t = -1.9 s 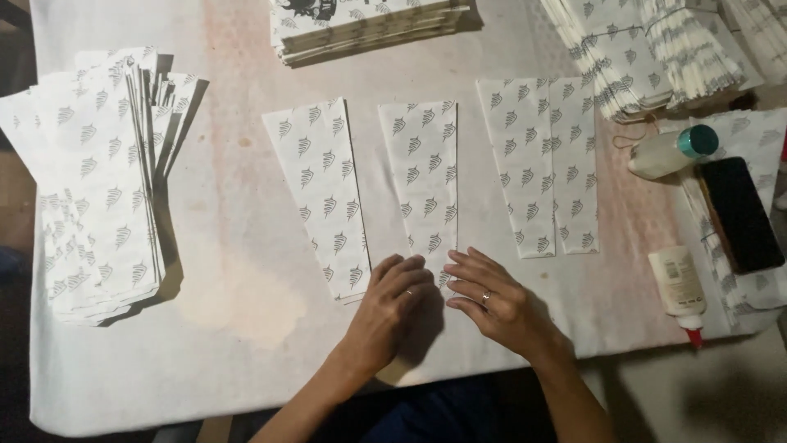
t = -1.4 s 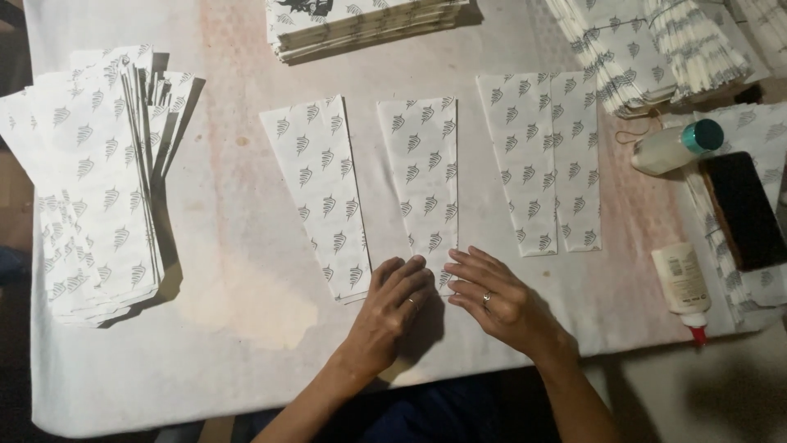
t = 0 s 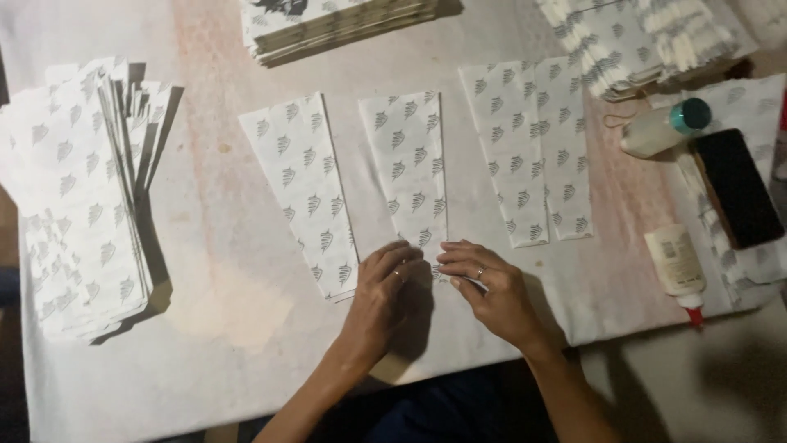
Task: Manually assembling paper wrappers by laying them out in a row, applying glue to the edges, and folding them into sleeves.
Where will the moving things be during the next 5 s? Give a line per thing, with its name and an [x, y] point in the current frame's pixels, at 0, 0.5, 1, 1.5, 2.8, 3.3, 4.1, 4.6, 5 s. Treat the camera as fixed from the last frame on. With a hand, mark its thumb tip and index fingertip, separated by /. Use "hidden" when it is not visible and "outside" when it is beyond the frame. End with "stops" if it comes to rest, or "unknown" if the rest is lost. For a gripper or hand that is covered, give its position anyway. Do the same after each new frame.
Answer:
leaf-print paper wrapper: [409, 176] [463, 154] [466, 148] [477, 159] stops
leaf-print paper wrapper: [306, 193] [306, 193] [306, 193] [303, 181] [419, 158] [420, 160] [418, 161] [424, 165] [433, 164]
left hand: [418, 286]/[426, 265] [466, 249]/[471, 234] [469, 247]/[476, 230] [361, 246]/[371, 223] [436, 263]/[443, 250] [436, 262]/[442, 253] [430, 258]/[436, 250] [422, 256]/[422, 254] [148, 258]/[89, 245]
right hand: [447, 276]/[437, 271] [537, 243]/[538, 223] [535, 242]/[539, 222] [538, 245]/[546, 225] [457, 262]/[458, 251] [453, 256]/[458, 252] [459, 255]/[451, 246] [458, 255]/[451, 241] [457, 257]/[445, 244]

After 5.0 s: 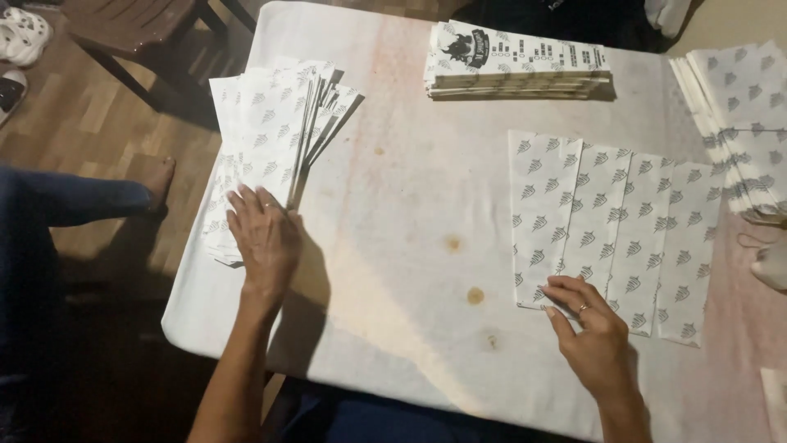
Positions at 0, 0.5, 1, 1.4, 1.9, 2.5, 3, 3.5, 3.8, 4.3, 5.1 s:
leaf-print paper wrapper: [268, 154] [351, 153] [510, 199] [507, 201] [509, 203] [508, 202] [505, 204] stops
leaf-print paper wrapper: hidden hidden hidden hidden hidden hidden hidden [270, 146] [279, 157] [455, 193] [461, 191]
left hand: [289, 214]/[255, 188] [340, 229]/[350, 194] [491, 273]/[497, 247] [508, 282]/[507, 252] [484, 296]/[497, 285] [489, 291]/[492, 286] [487, 295]/[496, 284] [271, 219]/[260, 203] [256, 210]/[259, 209] [468, 272]/[457, 237] [448, 283]/[452, 259]
right hand: [553, 309]/[544, 293] [555, 310]/[547, 289] [553, 309]/[543, 287] [555, 305]/[543, 285] [507, 303]/[507, 292] [504, 296]/[512, 295] [507, 298]/[507, 289] [509, 298]/[502, 284] [509, 300]/[502, 285] [507, 299]/[502, 283] [459, 295]/[459, 285]

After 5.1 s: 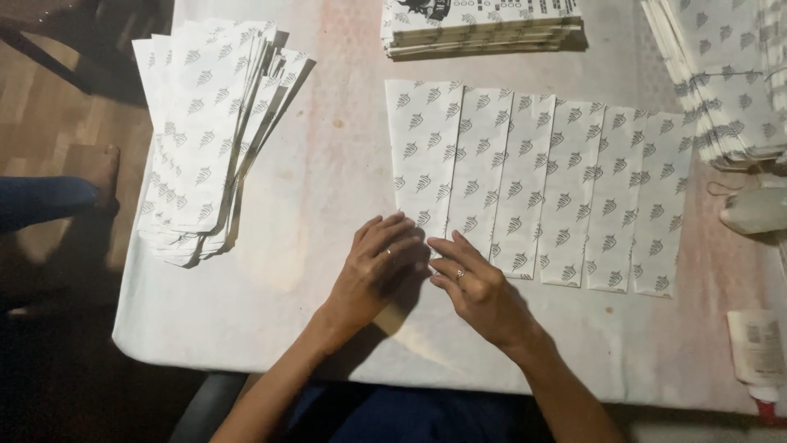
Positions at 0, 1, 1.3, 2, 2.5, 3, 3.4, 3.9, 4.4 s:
leaf-print paper wrapper: hidden hidden hidden [198, 120] [375, 160] stops
left hand: [419, 264]/[421, 239] [425, 265]/[418, 254] [414, 264]/[414, 258] [200, 200]/[207, 202] [383, 247]/[374, 230] [392, 259]/[380, 234] [365, 271]/[372, 256] [366, 265]/[371, 259] [366, 257]/[369, 254]
right hand: [432, 276]/[431, 265] [426, 262]/[429, 255] [427, 264]/[429, 255] [427, 269]/[426, 255] [429, 266]/[423, 248] [433, 265]/[419, 249] [384, 274]/[382, 256] [372, 279]/[383, 266] [378, 264]/[386, 257]

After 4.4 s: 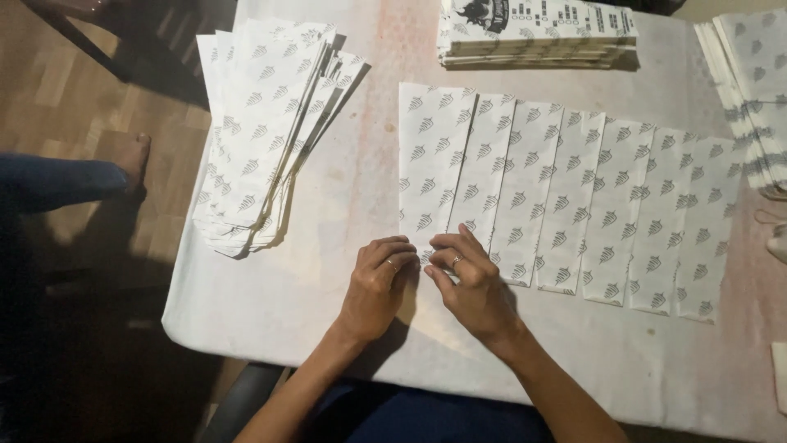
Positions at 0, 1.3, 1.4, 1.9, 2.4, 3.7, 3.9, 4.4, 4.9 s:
leaf-print paper wrapper: hidden [266, 120] [275, 131] [387, 162] [394, 163] [387, 165] stops
left hand: [414, 260]/[418, 257] [248, 176]/[260, 193] [278, 184]/[283, 193] [374, 236]/[388, 219] [387, 240]/[387, 214] [369, 271]/[366, 257] [371, 276]/[368, 254] [372, 277]/[367, 256] [369, 263]/[370, 254]
right hand: [424, 268]/[433, 262] [432, 270]/[419, 259] [433, 269]/[419, 259] [434, 270]/[421, 258] [434, 271]/[421, 258] [376, 276]/[381, 264] [377, 272]/[383, 266] [378, 267]/[383, 259] [381, 260]/[381, 256]

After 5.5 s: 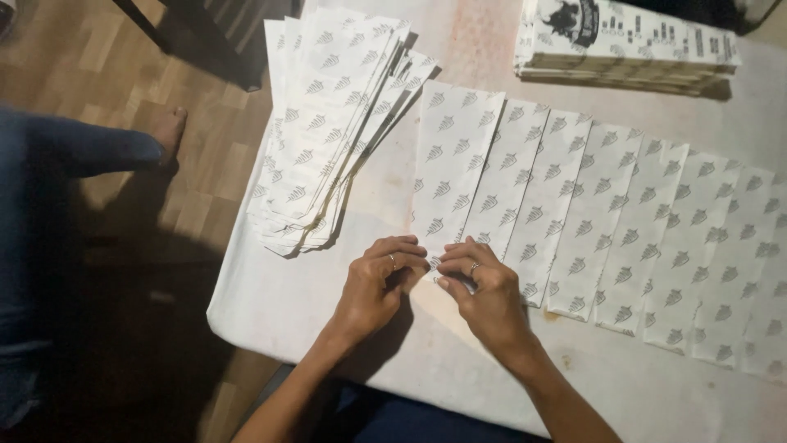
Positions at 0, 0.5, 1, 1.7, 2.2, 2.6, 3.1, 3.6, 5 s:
leaf-print paper wrapper: hidden hidden hidden [352, 103] [345, 107] [353, 103] [376, 116] [393, 154] [401, 170]
left hand: [418, 275]/[427, 264] [397, 272]/[416, 262] [353, 171]/[292, 126] [347, 169]/[315, 127] [343, 165]/[326, 130] [310, 162]/[319, 142] [348, 201]/[352, 148] [384, 226]/[386, 208] [360, 269]/[367, 262]
right hand: [438, 280]/[438, 269] [436, 285]/[436, 274] [438, 283]/[438, 278] [438, 281]/[440, 277] [439, 282]/[438, 278] [438, 285]/[429, 273] [435, 283]/[426, 268] [436, 285]/[426, 274] [372, 287]/[375, 280]

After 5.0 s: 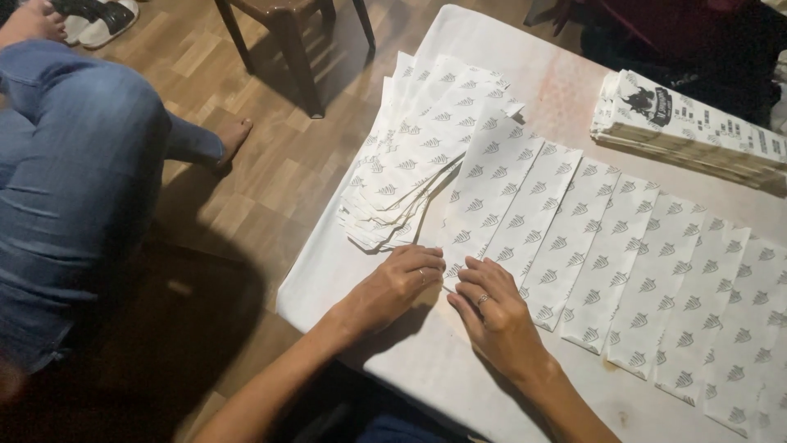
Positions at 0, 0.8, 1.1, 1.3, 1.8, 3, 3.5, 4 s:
left hand: [435, 280]/[442, 274] [443, 281]/[449, 270] [433, 294]/[453, 269] [447, 286]/[471, 277] [580, 317]/[598, 323] outside outside outside
right hand: [449, 296]/[455, 289] [459, 289]/[462, 281] [466, 291]/[464, 284] [500, 315]/[508, 298] outside outside outside outside

